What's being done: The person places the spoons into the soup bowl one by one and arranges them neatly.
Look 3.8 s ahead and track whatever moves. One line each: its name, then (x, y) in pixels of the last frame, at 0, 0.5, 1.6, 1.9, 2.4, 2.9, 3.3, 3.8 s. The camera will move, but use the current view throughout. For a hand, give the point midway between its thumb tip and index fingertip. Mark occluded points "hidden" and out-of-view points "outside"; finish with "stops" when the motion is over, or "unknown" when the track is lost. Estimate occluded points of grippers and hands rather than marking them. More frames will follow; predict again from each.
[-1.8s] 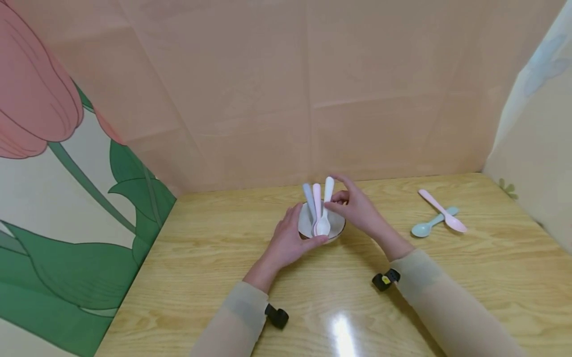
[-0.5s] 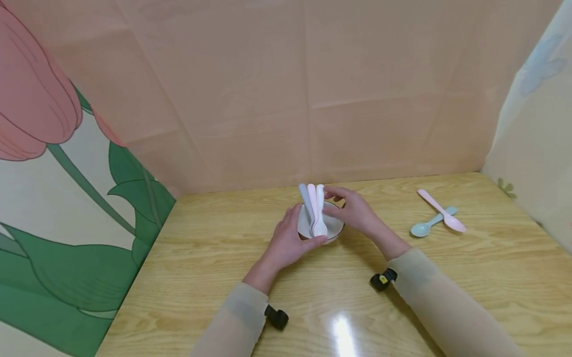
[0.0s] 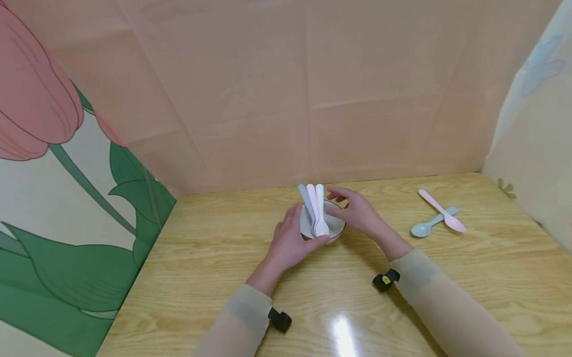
right hand: (337, 199) (348, 197) (403, 193) (417, 191) (435, 186) (450, 186) (454, 189) (453, 192)

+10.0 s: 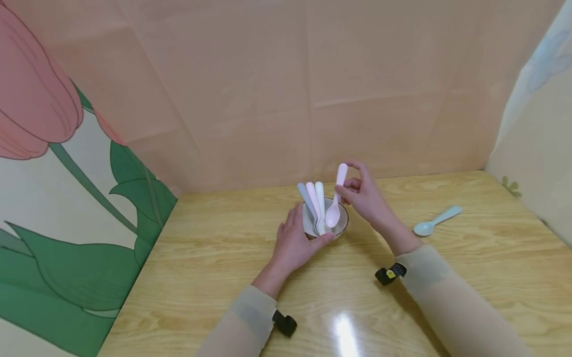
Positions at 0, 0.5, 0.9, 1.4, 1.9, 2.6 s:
pink plastic spoon: (337, 196) (332, 202) (329, 206) stops
right hand: (352, 175) (345, 182) (342, 185) (343, 189) (340, 193) (346, 190)

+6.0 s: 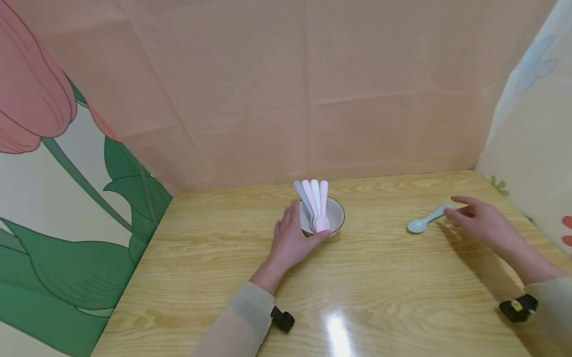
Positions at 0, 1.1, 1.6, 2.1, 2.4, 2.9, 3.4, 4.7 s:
light teal plastic spoon: (432, 217) (426, 213) (413, 211) (405, 212) (403, 212) (403, 212) (400, 208) (370, 193)
right hand: (462, 204) (449, 201) (428, 196) (415, 197) (413, 199) (410, 200) (408, 195) (384, 174)

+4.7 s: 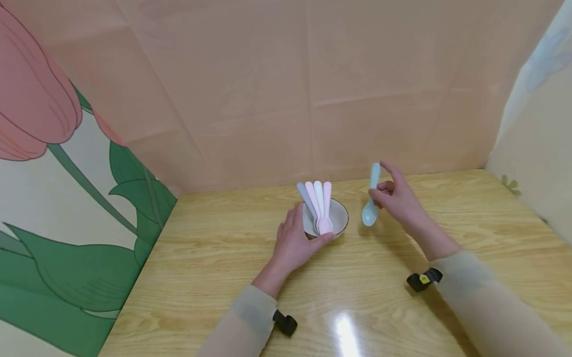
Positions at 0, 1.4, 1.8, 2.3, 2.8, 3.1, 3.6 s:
light teal plastic spoon: (373, 194) (338, 199) (334, 203) (332, 207) stops
right hand: (387, 174) (355, 179) (350, 185) (348, 188) (348, 190) (349, 191) (353, 192)

